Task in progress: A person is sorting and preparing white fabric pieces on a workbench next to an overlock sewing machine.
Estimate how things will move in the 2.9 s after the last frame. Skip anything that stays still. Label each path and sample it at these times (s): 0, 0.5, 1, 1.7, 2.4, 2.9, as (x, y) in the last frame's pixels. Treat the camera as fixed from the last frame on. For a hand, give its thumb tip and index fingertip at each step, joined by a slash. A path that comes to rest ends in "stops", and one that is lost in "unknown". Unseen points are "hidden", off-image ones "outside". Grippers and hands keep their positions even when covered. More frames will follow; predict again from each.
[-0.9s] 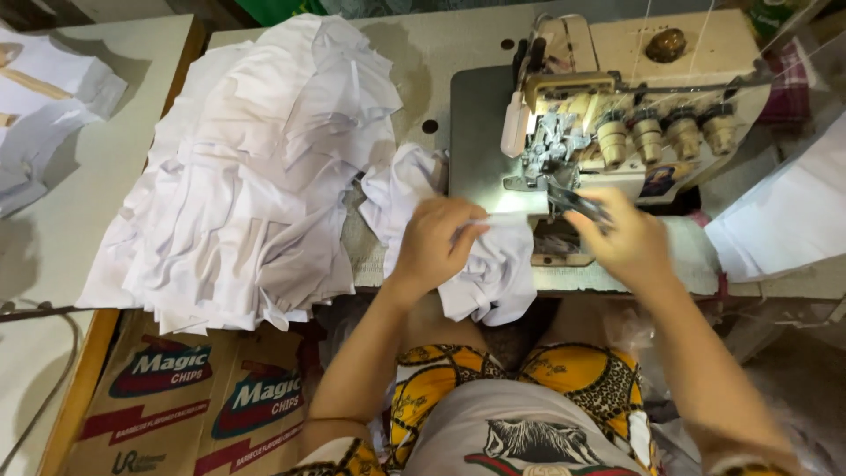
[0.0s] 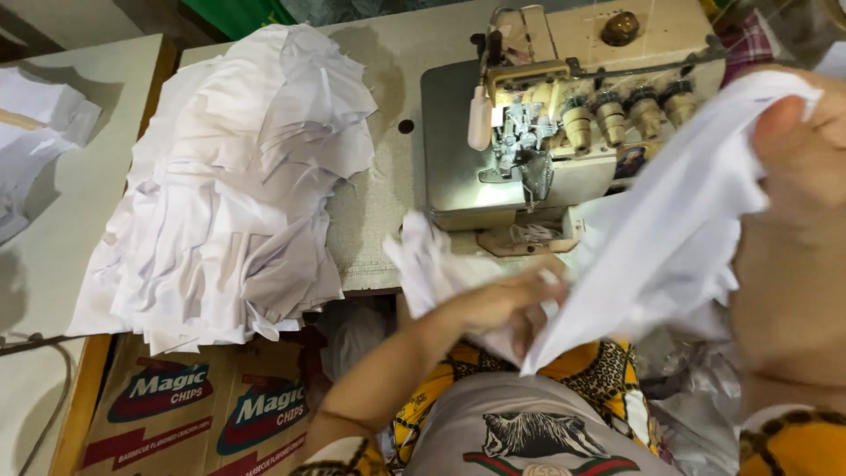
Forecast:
white fabric garment piece: (634, 251) (613, 261) (591, 248) (559, 227) (419, 343) (431, 322)
left hand: (556, 308)/(566, 296) (594, 310)/(615, 312) (555, 252)/(608, 263) (451, 306)/(453, 291) (359, 359)/(310, 362) (373, 255)/(369, 257)
right hand: (771, 115)/(727, 119) (816, 151)/(786, 139) (685, 61)/(687, 44) (722, 49)/(706, 52) (473, 285)/(466, 269) (453, 279)/(455, 268)

